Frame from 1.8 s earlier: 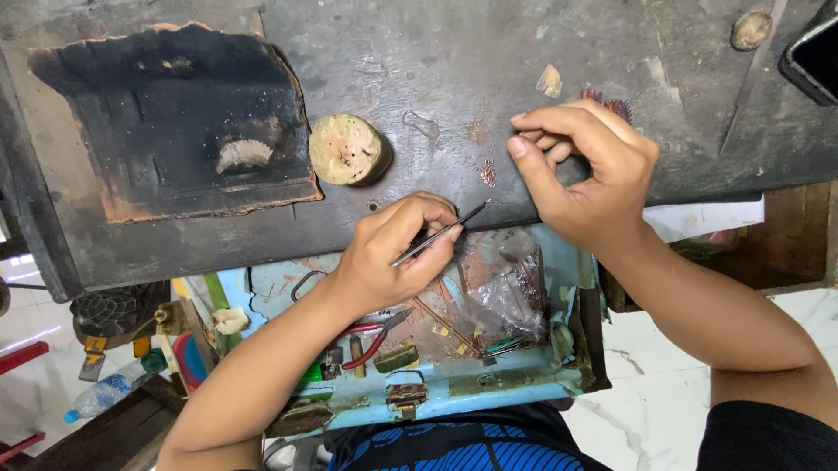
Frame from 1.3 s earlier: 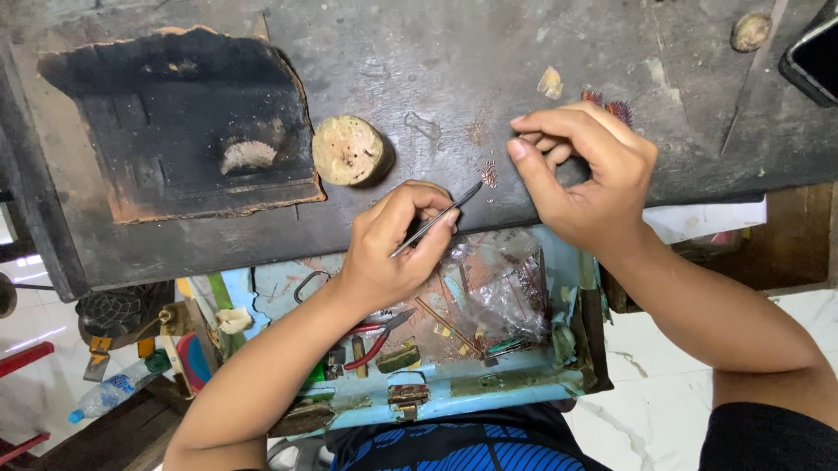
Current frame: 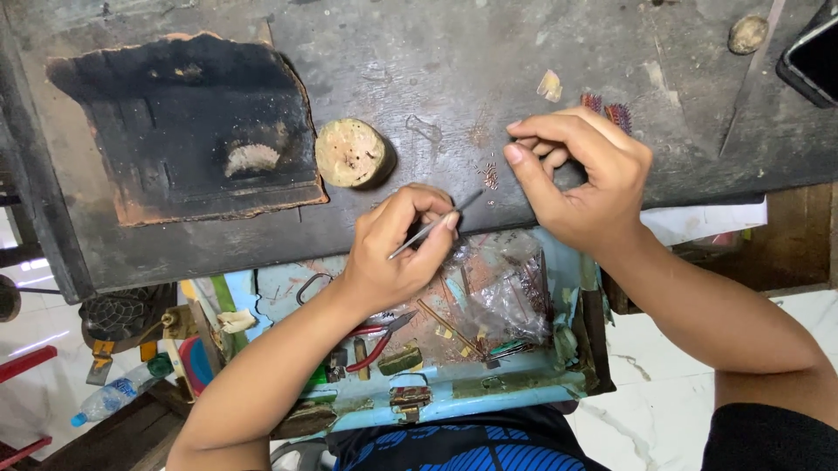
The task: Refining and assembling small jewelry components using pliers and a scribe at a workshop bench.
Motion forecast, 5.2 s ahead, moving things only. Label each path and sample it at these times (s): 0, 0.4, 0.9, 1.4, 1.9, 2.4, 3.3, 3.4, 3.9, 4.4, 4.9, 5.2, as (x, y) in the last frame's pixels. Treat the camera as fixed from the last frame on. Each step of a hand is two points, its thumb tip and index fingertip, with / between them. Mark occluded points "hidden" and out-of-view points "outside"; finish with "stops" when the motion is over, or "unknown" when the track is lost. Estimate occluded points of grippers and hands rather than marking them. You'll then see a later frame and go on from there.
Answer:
thin metal tweezers: (436, 224) (442, 235) (442, 235) (446, 239) (440, 218) (443, 221) (447, 236) (446, 237) (445, 237) (447, 236) (440, 232) (442, 219)
left hand: (452, 220)/(445, 214) (457, 231)/(452, 225) (458, 231)/(453, 225) (460, 237)/(456, 227) (455, 213)/(448, 205) (457, 217)/(453, 209) (462, 233)/(457, 225) (462, 232)/(457, 226) (463, 233)/(458, 225) (464, 233)/(459, 224) (455, 226)/(450, 221) (455, 217)/(451, 206)

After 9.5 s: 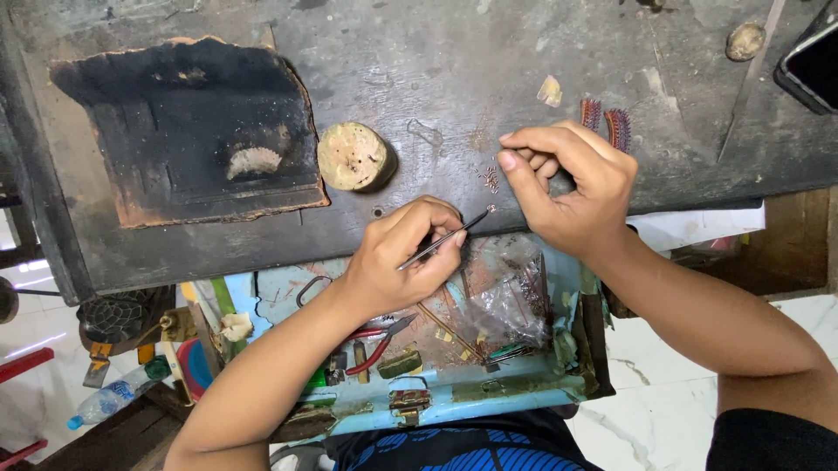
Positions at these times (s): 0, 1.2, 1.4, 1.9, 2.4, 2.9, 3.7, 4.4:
thin metal tweezers: (444, 239) (444, 240) (446, 240) (434, 229) (442, 223) (440, 222) (444, 239) (443, 241)
left hand: (461, 232)/(459, 231) (461, 233)/(459, 230) (462, 231)/(460, 229) (451, 218)/(448, 218) (460, 212)/(455, 209) (457, 212)/(455, 209) (462, 232)/(460, 231) (462, 232)/(460, 231)

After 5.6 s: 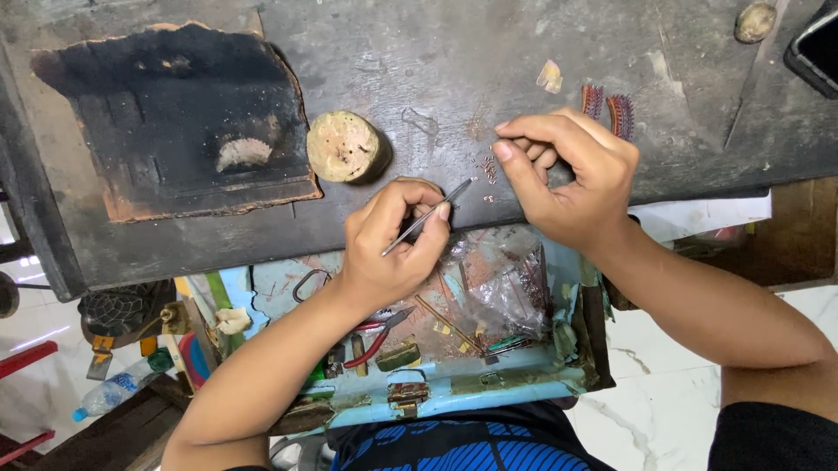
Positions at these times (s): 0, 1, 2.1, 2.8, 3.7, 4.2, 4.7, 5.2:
thin metal tweezers: (427, 217) (448, 216) (443, 236) (434, 231) (441, 231) (438, 230) (391, 217) (396, 213)
left hand: (442, 203)/(439, 205) (462, 206)/(457, 204) (462, 224)/(457, 223) (451, 217)/(448, 216) (462, 218)/(457, 223) (458, 221)/(453, 223) (414, 207)/(414, 214) (412, 205)/(414, 208)
right hand: (503, 133)/(501, 129) (499, 132)/(496, 135) (501, 133)/(499, 132) (501, 133)/(499, 130) (501, 133)/(499, 132) (501, 133)/(499, 132) (479, 210)/(472, 214) (471, 211)/(476, 220)

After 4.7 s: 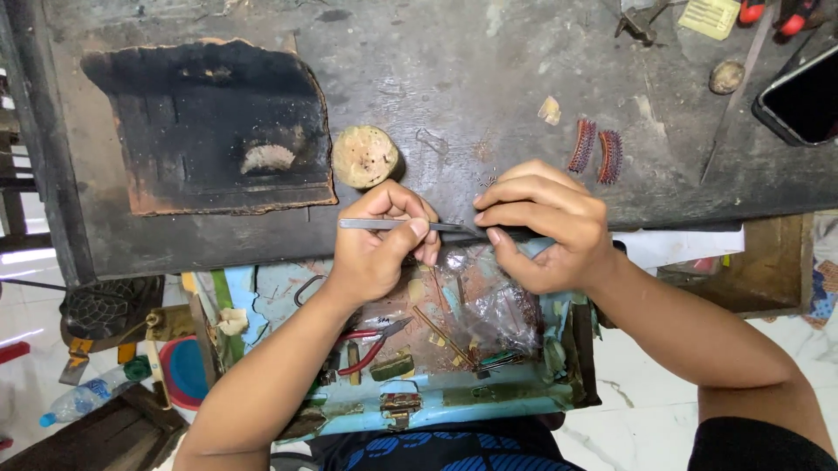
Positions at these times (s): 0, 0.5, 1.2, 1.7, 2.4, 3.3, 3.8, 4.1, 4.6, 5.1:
thin metal tweezers: (403, 225) (408, 222) (410, 232) (411, 231) (445, 251) (453, 249) (449, 248) (446, 234) (446, 237) (447, 245)
left hand: (425, 218)/(425, 224) (424, 215)/(424, 219) (429, 224)/(428, 223) (428, 224)/(429, 223) (467, 236)/(460, 237) (475, 233)/(467, 239) (469, 231)/(464, 239) (464, 225)/(459, 226) (468, 227)/(463, 229) (467, 230)/(462, 236)
right hand: (486, 222)/(479, 226) (478, 223)/(482, 231) (484, 214)/(491, 222) (483, 215)/(491, 224) (548, 188)/(549, 170) (537, 195)/(534, 176) (560, 193)/(537, 176) (559, 190)/(535, 176) (553, 191)/(532, 177) (552, 193)/(531, 178)

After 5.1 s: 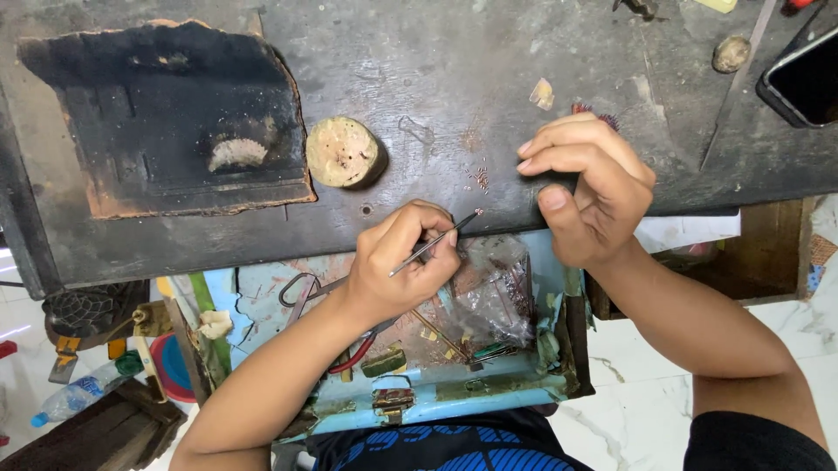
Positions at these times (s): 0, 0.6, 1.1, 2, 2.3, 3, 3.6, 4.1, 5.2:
thin metal tweezers: (433, 243) (433, 244) (435, 255) (435, 253) (432, 251) (431, 246) (435, 246) (431, 246) (435, 221)
left hand: (455, 227)/(450, 233) (458, 227)/(450, 236) (462, 243)/(456, 248) (460, 238)/(455, 244) (454, 232)/(449, 238) (452, 228)/(446, 235) (456, 227)/(450, 236) (453, 227)/(448, 236) (448, 205)/(446, 204)

